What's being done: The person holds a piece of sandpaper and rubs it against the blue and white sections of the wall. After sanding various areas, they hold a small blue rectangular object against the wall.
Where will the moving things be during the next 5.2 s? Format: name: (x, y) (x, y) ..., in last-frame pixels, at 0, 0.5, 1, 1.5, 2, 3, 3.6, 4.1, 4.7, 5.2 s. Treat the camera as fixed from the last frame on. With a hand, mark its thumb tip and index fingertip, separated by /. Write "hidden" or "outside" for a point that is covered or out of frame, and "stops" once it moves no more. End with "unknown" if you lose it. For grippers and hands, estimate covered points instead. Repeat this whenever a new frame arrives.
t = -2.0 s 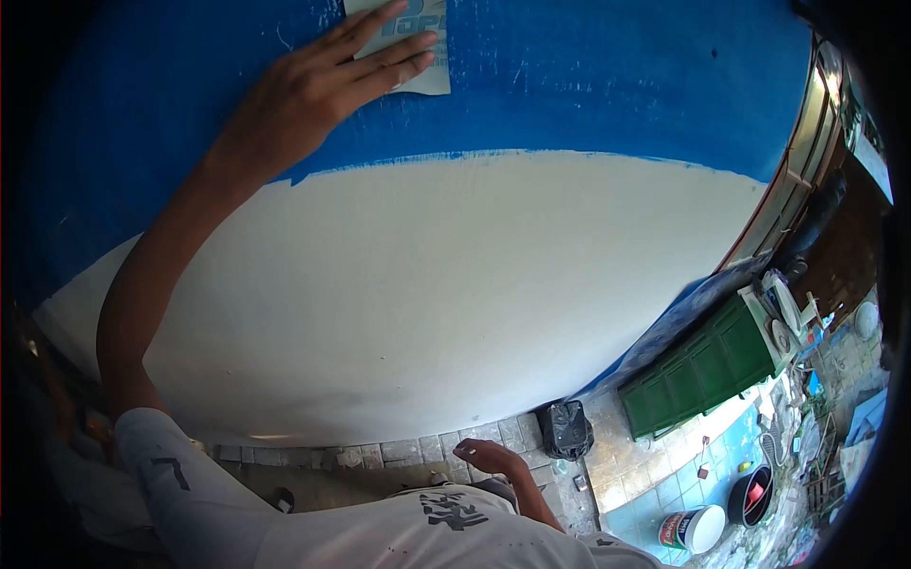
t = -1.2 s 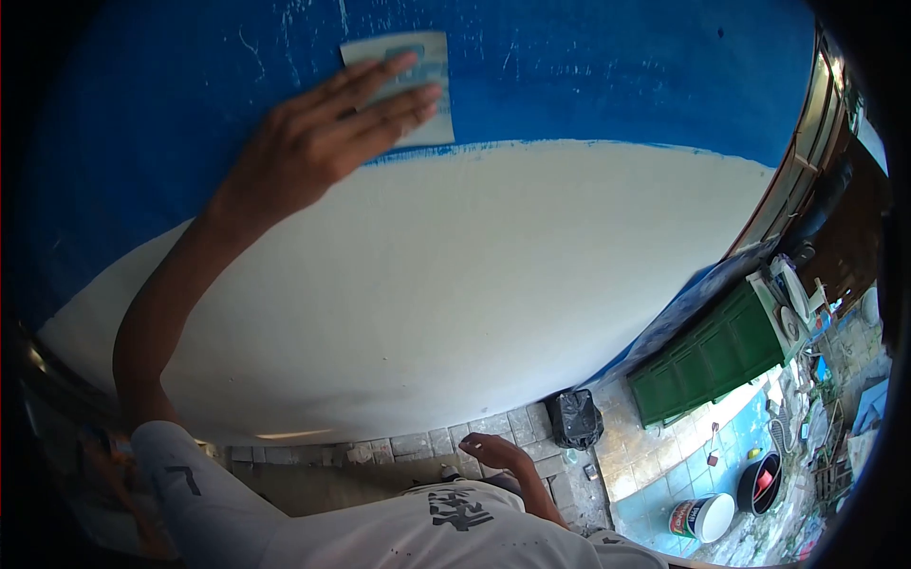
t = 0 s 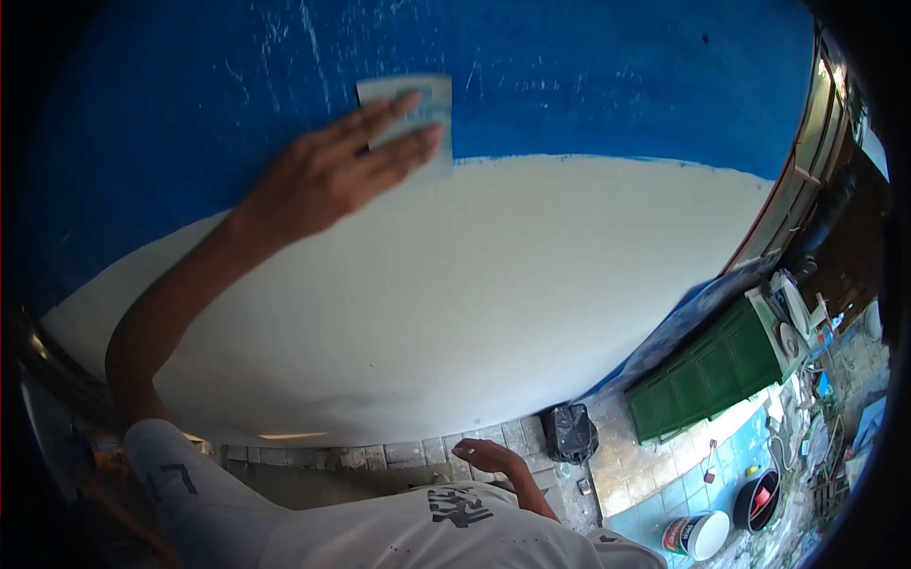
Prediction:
pale sandpaper sheet with blue print: (408, 125) (390, 44) (410, 47) (435, 103) (434, 86) (440, 51) (462, 105) (436, 31) (440, 78) (460, 156)
left hand: (367, 134)/(426, 132) (364, 98)/(420, 85) (378, 91)/(438, 79) (385, 108)/(447, 108) (400, 114)/(455, 104) (402, 84)/(466, 66) (416, 109)/(484, 105) (407, 73)/(470, 47) (420, 129)/(473, 109) (441, 194)/(480, 171)
right hand: (453, 452)/(458, 451) (470, 438)/(471, 436) (472, 433)/(473, 432) (477, 432)/(479, 432) (476, 422)/(469, 424) (477, 435)/(473, 433) (490, 442)/(485, 438) (498, 444)/(493, 442) (526, 401)/(507, 407) (525, 390)/(518, 375)

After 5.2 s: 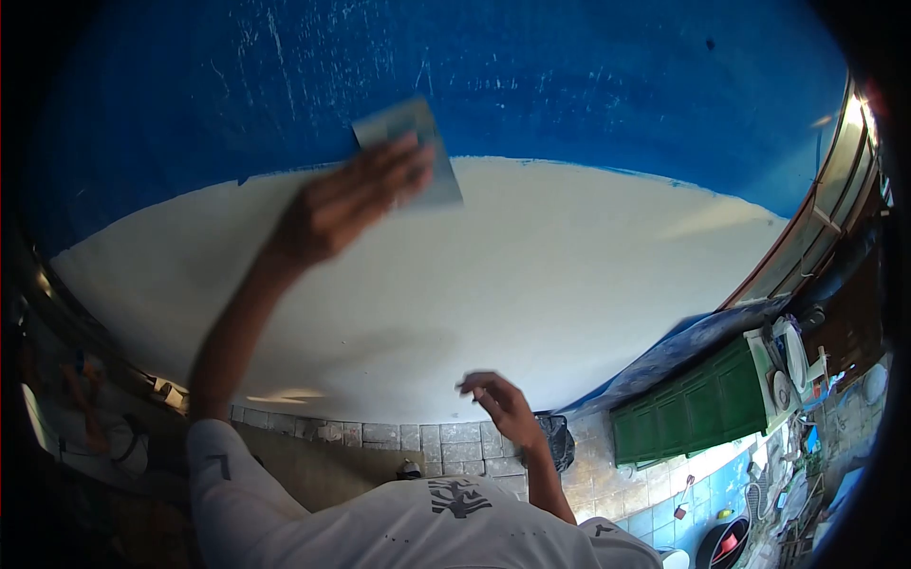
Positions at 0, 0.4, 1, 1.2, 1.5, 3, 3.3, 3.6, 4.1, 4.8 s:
pale sandpaper sheet with blue print: (407, 154) (428, 344) (458, 64) (462, 65) (463, 38) (465, 15) (478, 30) (479, 14) (443, 95) outside
left hand: (387, 190)/(423, 170) (415, 351)/(424, 335) (386, 370)/(394, 354) (389, 375)/(394, 359) (395, 382)/(394, 361) (466, 400)/(473, 386) (455, 403)/(460, 390) (448, 405)/(453, 391) (473, 405)/(480, 394) (473, 397)/(481, 386)
right hand: (474, 393)/(471, 376) (439, 364)/(430, 321) (487, 124)/(433, 112) (496, 106)/(445, 101) (487, 108)/(442, 102) (498, 85)/(435, 86) (478, 96)/(410, 64) (503, 58)/(453, 33) (480, 87)/(428, 100) (475, 59)/(419, 51)

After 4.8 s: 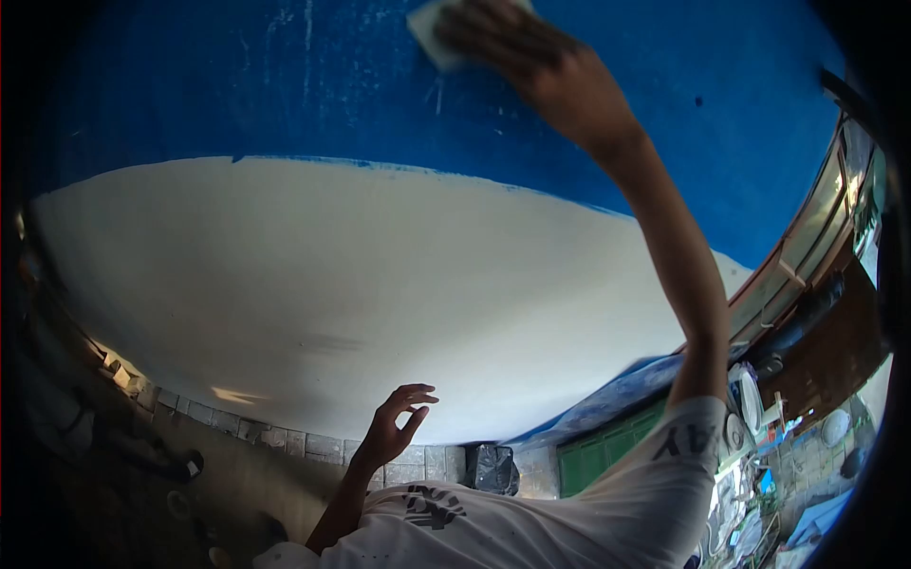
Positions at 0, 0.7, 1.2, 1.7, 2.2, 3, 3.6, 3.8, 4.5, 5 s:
pale sandpaper sheet with blue print: (464, 23) (454, 153) (473, 124) (474, 124) (475, 119) (470, 134) (492, 127) (488, 144) (529, 68) (518, 74)
left hand: (429, 411)/(437, 402) (417, 413)/(426, 403) (442, 416)/(450, 405) (433, 413)/(441, 404) (429, 409)/(437, 401) (423, 409)/(433, 400) (418, 409)/(427, 401) (419, 414)/(429, 405) (407, 412)/(414, 403) (409, 406)/(416, 398)
right hand: (484, 86)/(438, 68) (479, 171)/(431, 167) (502, 146)/(460, 126) (502, 147)/(460, 130) (498, 151)/(463, 135) (502, 147)/(465, 125) (523, 162)/(485, 147) (522, 152)/(487, 136) (530, 118)/(489, 79) (519, 115)/(481, 85)

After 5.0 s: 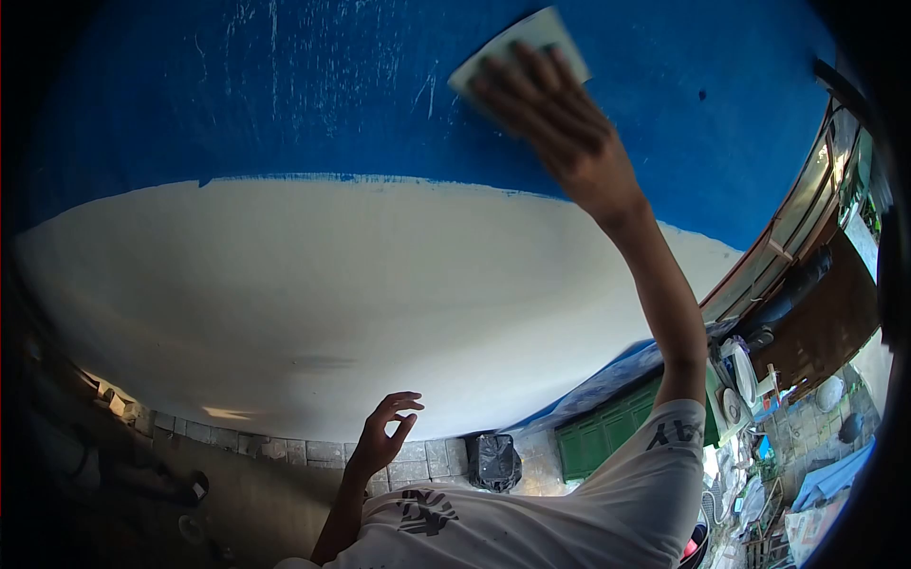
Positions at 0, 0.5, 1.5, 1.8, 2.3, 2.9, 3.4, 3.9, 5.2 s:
pale sandpaper sheet with blue print: (521, 68) (552, 61) (545, 63) (544, 76) (557, 99) (540, 135) (535, 152) (563, 148) (674, 158)
left hand: (414, 419)/(421, 410) (417, 415)/(424, 407) (427, 426)/(432, 415) (434, 422)/(440, 412) (452, 424)/(457, 412) (456, 424)/(463, 415) unknown
right hand: (520, 113)/(481, 83) (562, 123)/(522, 97) (554, 118)/(521, 94) (556, 128)/(521, 113) (570, 148)/(532, 136) (563, 155)/(530, 144) (548, 188)/(523, 181) (569, 198)/(545, 183) (668, 195)/(655, 171)

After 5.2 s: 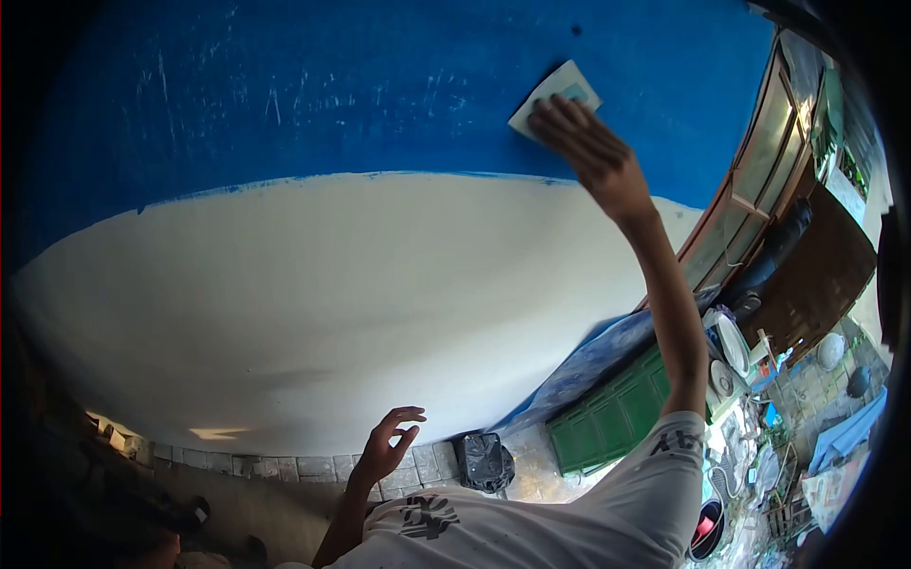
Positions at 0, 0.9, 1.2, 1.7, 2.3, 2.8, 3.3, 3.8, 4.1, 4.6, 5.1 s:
pale sandpaper sheet with blue print: (557, 104) (417, 78) (444, 43) (451, 44) (416, 79) (418, 62) (424, 45) (398, 85) (403, 107) (410, 111) (416, 108)
left hand: (417, 430)/(424, 420) (424, 441)/(430, 432) (424, 436)/(430, 426) (431, 440)/(436, 428) (432, 443)/(435, 430) (427, 441)/(431, 431) stops
right hand: (561, 146)/(533, 122) (440, 120)/(389, 109) (456, 105)/(404, 95) (464, 114)/(413, 101) (436, 130)/(387, 119) (436, 117)/(386, 109) (449, 94)/(400, 72) (417, 126)/(365, 104) (421, 133)/(374, 130) (434, 137)/(390, 136) (449, 122)/(403, 114)

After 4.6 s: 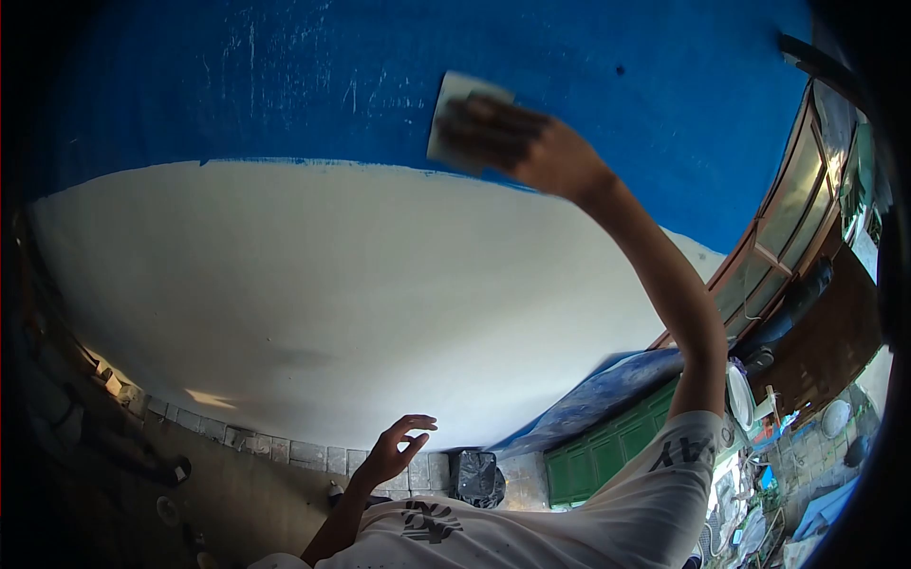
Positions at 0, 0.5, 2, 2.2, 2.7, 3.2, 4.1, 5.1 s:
pale sandpaper sheet with blue print: (470, 122) (475, 121) (598, 109) (616, 116) (582, 129) (563, 83) (490, 32) (435, 26)
left hand: (427, 438)/(434, 427) (427, 440)/(434, 431) (438, 444)/(446, 438) (440, 445)/(448, 439) (453, 455)/(460, 449) (440, 449)/(447, 442) (288, 427)/(295, 418) (269, 420)/(277, 417)
right hand: (486, 149)/(450, 141) (501, 138)/(463, 124) (595, 145)/(572, 123) (611, 144)/(596, 114) (587, 154)/(564, 121) (554, 113)/(551, 66) (481, 71)/(461, 16) (433, 60)/(428, 12)

